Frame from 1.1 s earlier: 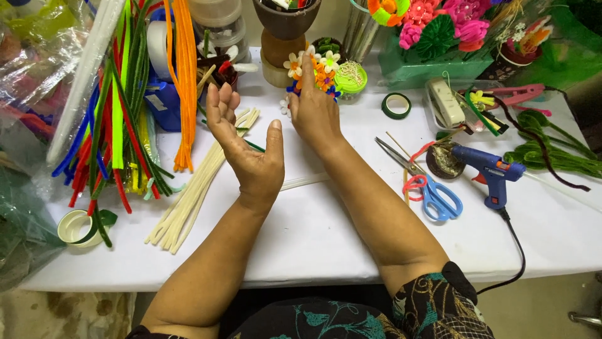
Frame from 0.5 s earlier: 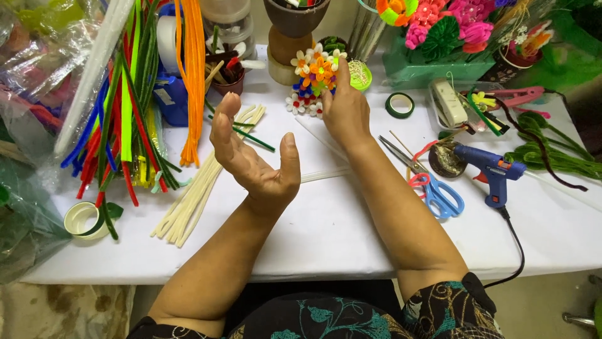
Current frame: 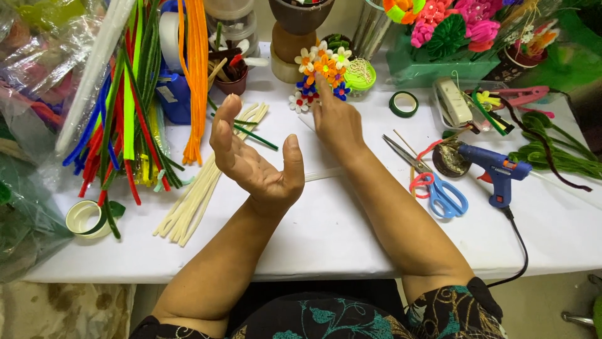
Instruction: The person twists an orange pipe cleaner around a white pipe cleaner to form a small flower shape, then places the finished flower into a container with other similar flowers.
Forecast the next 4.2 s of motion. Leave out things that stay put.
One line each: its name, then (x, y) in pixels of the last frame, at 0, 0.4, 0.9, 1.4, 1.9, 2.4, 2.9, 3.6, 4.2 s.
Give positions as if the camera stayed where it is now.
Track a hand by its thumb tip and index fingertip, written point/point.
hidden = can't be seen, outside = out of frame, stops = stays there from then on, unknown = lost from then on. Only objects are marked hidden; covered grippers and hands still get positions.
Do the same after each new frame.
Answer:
left hand: (286, 138)/(223, 126) (280, 133)/(236, 118) (291, 113)/(291, 86) (290, 112)/(304, 89) (279, 125)/(303, 88) (275, 129)/(302, 88) (272, 133)/(303, 89) (280, 125)/(302, 98) (279, 131)/(307, 97)
right hand: (316, 104)/(319, 73) (336, 105)/(337, 78) (330, 111)/(327, 90) (343, 104)/(335, 94) (349, 103)/(342, 91) (359, 101)/(352, 91) (359, 106)/(350, 92) (347, 112)/(336, 98) (348, 110)/(337, 105)

